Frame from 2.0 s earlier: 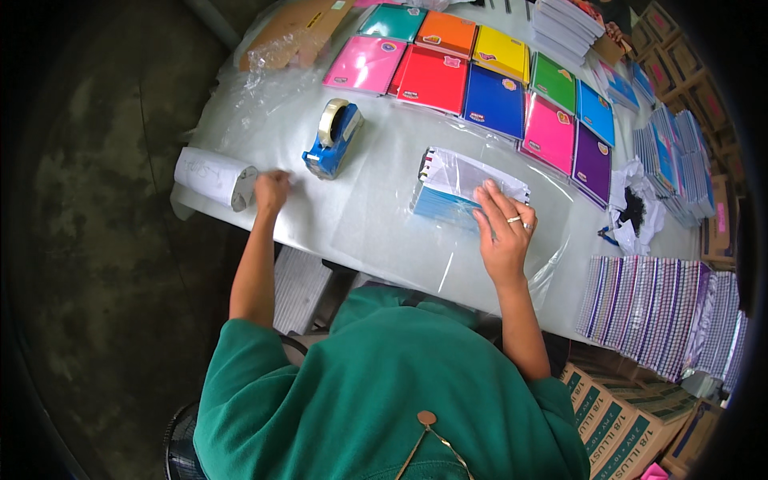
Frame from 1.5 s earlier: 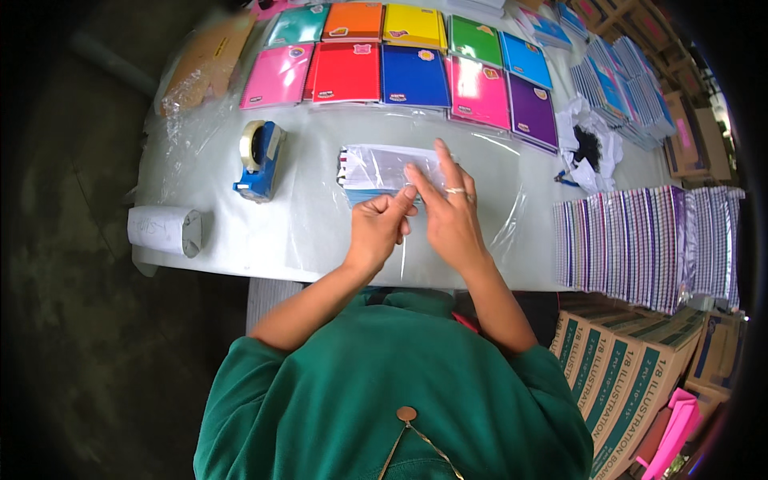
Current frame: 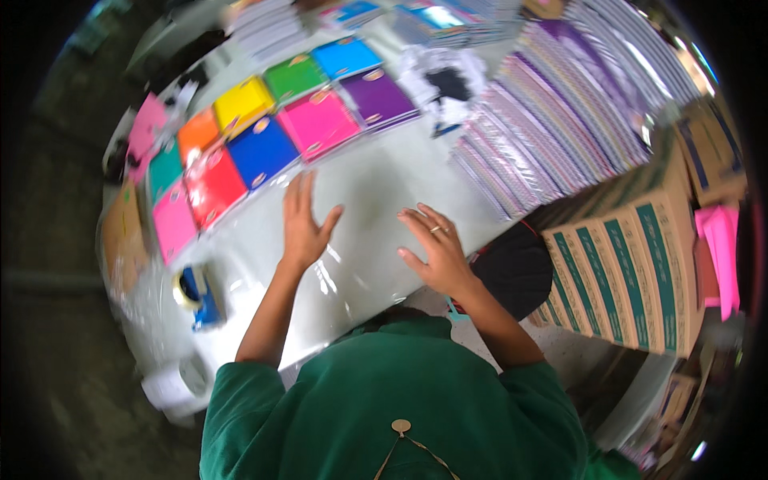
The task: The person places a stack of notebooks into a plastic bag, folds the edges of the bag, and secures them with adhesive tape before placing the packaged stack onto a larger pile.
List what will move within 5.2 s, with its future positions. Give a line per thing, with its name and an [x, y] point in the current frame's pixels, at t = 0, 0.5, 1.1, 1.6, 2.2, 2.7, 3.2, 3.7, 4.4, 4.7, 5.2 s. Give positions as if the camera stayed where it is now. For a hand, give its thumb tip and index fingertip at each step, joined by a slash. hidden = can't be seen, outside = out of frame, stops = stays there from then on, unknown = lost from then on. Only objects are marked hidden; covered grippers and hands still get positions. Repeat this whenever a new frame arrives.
blue tape dispenser: [197, 296] [183, 301] stops
purple spiral notebook: [378, 96] [378, 96] [387, 98] [290, 226] [302, 215] stops
dark blue spiral notebook: [262, 151] [262, 151] [263, 155] [173, 215] [257, 221] stops
red spiral notebook: [215, 186] [215, 186] [215, 186] [215, 186] [209, 187] [257, 231] [279, 243] hidden hidden hidden hidden
hot pink spiral notebook: [318, 122] [318, 122] [318, 122] [318, 122] [319, 125] [346, 53] [441, 103] [320, 232] [373, 264] stops
light pink spiral notebook: [174, 221] [174, 221] [174, 221] [174, 221] [174, 221] [174, 221] [170, 227] [274, 261] [259, 267] stops
teal spiral notebook: [164, 169] [164, 169] [164, 169] [164, 169] [164, 169] [164, 169] [164, 169] [164, 169] [155, 181] [215, 199] [233, 226]
yellow spiral notebook: [244, 104] [244, 104] [244, 104] [244, 104] [244, 104] [244, 104] [244, 104] [244, 104] [242, 108] [229, 85] [305, 253]
left hand: [338, 208]/[312, 174] [197, 282]/[186, 284] [302, 139]/[266, 137] [207, 209]/[198, 192] [244, 187]/[216, 183] [312, 251]/[265, 225] [194, 218]/[179, 226] [274, 279]/[283, 257] [167, 177]/[161, 180] [217, 222]/[217, 207] [189, 158]/[176, 153]
right hand: [402, 253]/[403, 217] [402, 207]/[404, 187] [398, 87]/[417, 76] [328, 213]/[314, 216] [322, 128]/[349, 98] [370, 59]/[384, 47] [482, 109]/[463, 78] [322, 214]/[324, 197] [229, 136]/[241, 119] [251, 73]/[247, 71] [321, 210]/[306, 224]

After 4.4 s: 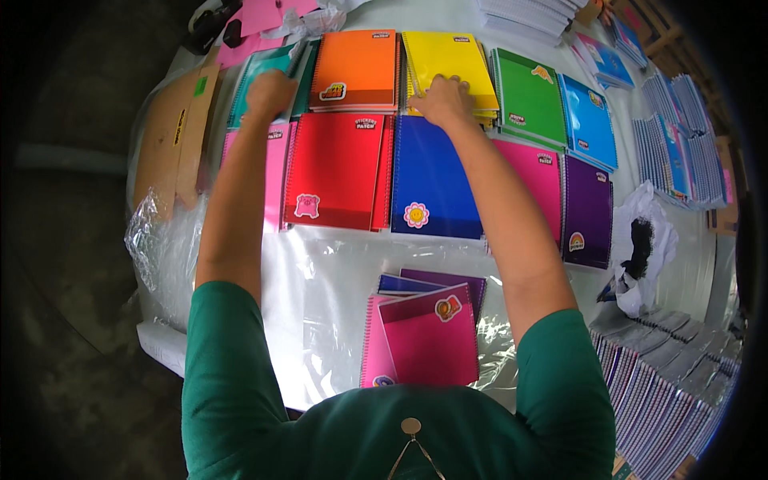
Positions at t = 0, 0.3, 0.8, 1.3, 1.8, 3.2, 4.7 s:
dark blue spiral notebook: [402, 286] [402, 286] [402, 286] [402, 286] [402, 286] [405, 262] hidden
hot pink spiral notebook: [430, 336] [430, 336] [430, 336] [430, 336] [430, 336] [479, 378] hidden
teal spiral notebook: [266, 82] [385, 276] [393, 342] [393, 342] [393, 342] hidden hidden
yellow spiral notebook: [449, 72] [492, 57] [422, 337] [422, 337] [422, 337] [457, 388] hidden
orange spiral notebook: [355, 70] [355, 70] [367, 65] [351, 62] [412, 357] [401, 394] hidden
green spiral notebook: [529, 97] [529, 97] [529, 97] [536, 102] [492, 305] [467, 334] hidden
light blue spiral notebook: [589, 121] [589, 121] [589, 121] [589, 121] [589, 121] [410, 337] hidden
stack of colorful spiral notebooks: hidden hidden hidden hidden hidden [423, 348] [436, 414]
left hand: [287, 82]/[274, 78] [345, 254]/[362, 239] [343, 94]/[324, 71] [294, 142]/[310, 133] [368, 349]/[354, 343] [392, 342]/[367, 297] [408, 419]/[395, 367]
right hand: [411, 94]/[437, 82] [538, 80]/[527, 63] [472, 312]/[447, 313] [533, 124]/[570, 127] [498, 326]/[499, 303] [454, 349]/[456, 318] [457, 448]/[483, 377]

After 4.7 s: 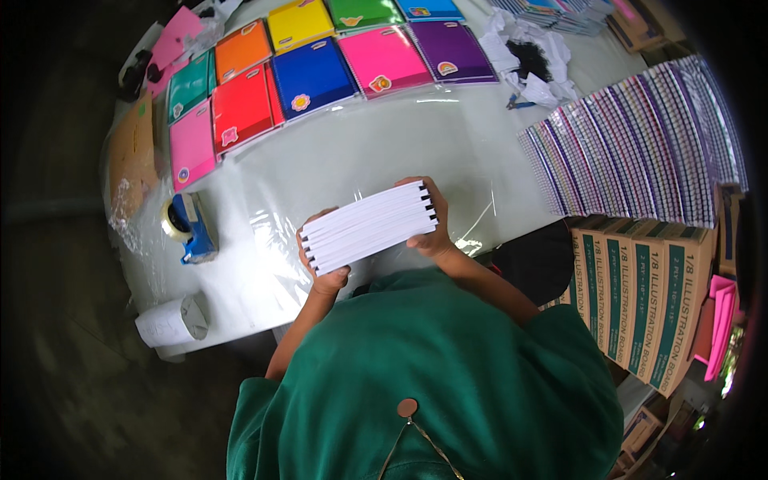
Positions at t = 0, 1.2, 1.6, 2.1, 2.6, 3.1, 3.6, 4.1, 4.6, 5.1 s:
stack of colorful spiral notebooks: [368, 227] [353, 189] [353, 189] [353, 189] [353, 189] [352, 188] [355, 196] stops
clear plastic sheet: [372, 192] [365, 193] [359, 193] [367, 193] [365, 192] [358, 190] [358, 201] [357, 192] stops
left hand: [360, 263]/[327, 219] [287, 225]/[271, 219] [276, 209]/[258, 207] [283, 175]/[286, 171] [262, 179]/[266, 163] [320, 212]/[315, 225] [323, 196]/[327, 164] [345, 73]/[344, 73] [340, 193]/[321, 165] [357, 243]/[338, 182]
right hand: [407, 249]/[401, 181] [459, 181]/[467, 169] [449, 156]/[463, 147] [446, 139]/[448, 125] [442, 113]/[442, 95] [391, 174]/[401, 187] [345, 211]/[359, 213] [347, 208]/[361, 212] [347, 204]/[357, 207] [348, 201]/[361, 209]

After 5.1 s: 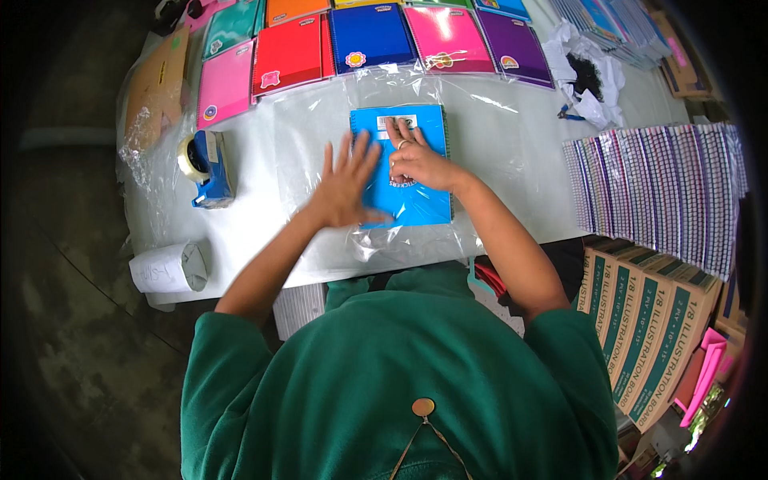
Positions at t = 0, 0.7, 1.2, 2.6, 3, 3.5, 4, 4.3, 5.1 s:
light blue spiral notebook: [401, 164] [401, 164] [401, 164] [401, 164] [396, 181] hidden hidden hidden hidden
stack of colorful spiral notebooks: [401, 164] [401, 164] [401, 164] [401, 164] [395, 169] [392, 152] stops
clear plastic sheet: [401, 164] [400, 165] [400, 165] [398, 168] [395, 168] [390, 142] [392, 150] stops
left hand: [389, 215]/[383, 148] [396, 302]/[411, 292] [398, 291]/[413, 287] [340, 166]/[309, 162] [355, 155]/[325, 121] [363, 171]/[356, 150] [388, 164]/[349, 104] [366, 71]/[370, 48] [247, 159]/[229, 146]
right hand: [390, 170]/[401, 181] [391, 181]/[395, 182] [402, 185]/[390, 189] [394, 180]/[385, 112] [428, 168]/[445, 109] [426, 120]/[445, 93] [396, 178]/[380, 140] [402, 167]/[380, 143] [416, 166]/[407, 166]

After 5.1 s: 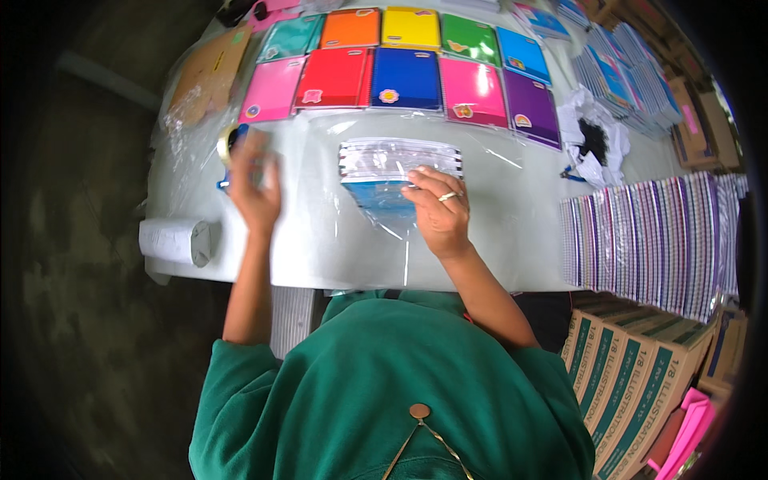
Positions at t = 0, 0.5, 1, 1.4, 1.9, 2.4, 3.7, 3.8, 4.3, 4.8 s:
stack of colorful spiral notebooks: [398, 174] [397, 169] [398, 171] [395, 167] [381, 171] [366, 166] [388, 179] stops
clear plastic sheet: [398, 174] [396, 169] [398, 171] [394, 167] [381, 171] [366, 166] [388, 179] [388, 179] [388, 173] [389, 162]
left hand: [275, 159]/[263, 143] [246, 187]/[239, 188] [232, 247]/[238, 247] [383, 186]/[387, 214] [393, 210]/[389, 231] [355, 199]/[342, 163] [265, 135]/[268, 125] [242, 117]/[248, 116] [272, 157]/[261, 125] [382, 198]/[382, 176]
right hand: [417, 193]/[410, 191] [417, 185]/[411, 189] [416, 184]/[412, 192] [414, 191]/[408, 196] [400, 185]/[392, 146] [418, 201]/[451, 137] [373, 277]/[359, 244] [369, 270]/[356, 231] [361, 243]/[362, 201] [412, 173]/[429, 137]

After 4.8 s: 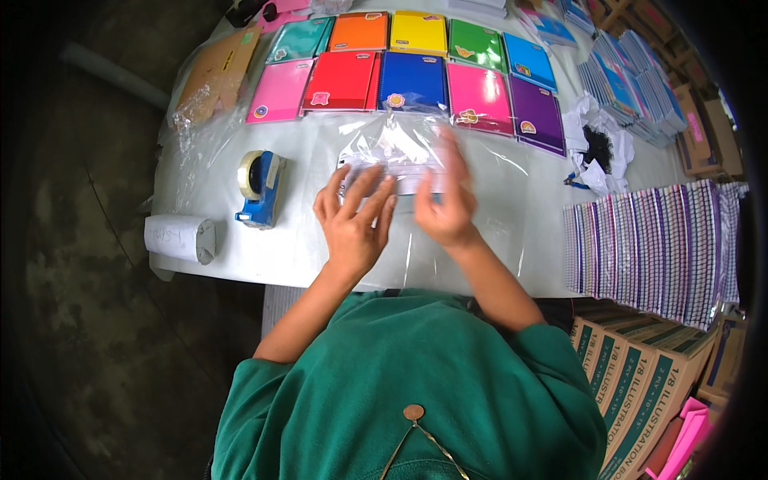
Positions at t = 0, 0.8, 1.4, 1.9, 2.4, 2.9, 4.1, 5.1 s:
stack of colorful spiral notebooks: [396, 180] [396, 182] [391, 170] [398, 171] [402, 169] [392, 173] [718, 242] [723, 261]
clear plastic sheet: [396, 166] [397, 177] [391, 170] [398, 171] [402, 169] [392, 173] [718, 242] [723, 261]
left hand: [388, 200]/[389, 179] [364, 59]/[361, 31] [373, 240]/[383, 237] [248, 207]/[256, 216] [258, 169]/[287, 176] [387, 209]/[381, 234] [710, 226]/[737, 205] [352, 237]/[324, 213]
right hand: [418, 177]/[435, 142] [405, 205]/[393, 186] [409, 189]/[405, 188] [413, 190]/[410, 194] [414, 190]/[413, 195] [408, 197]/[392, 170] unknown

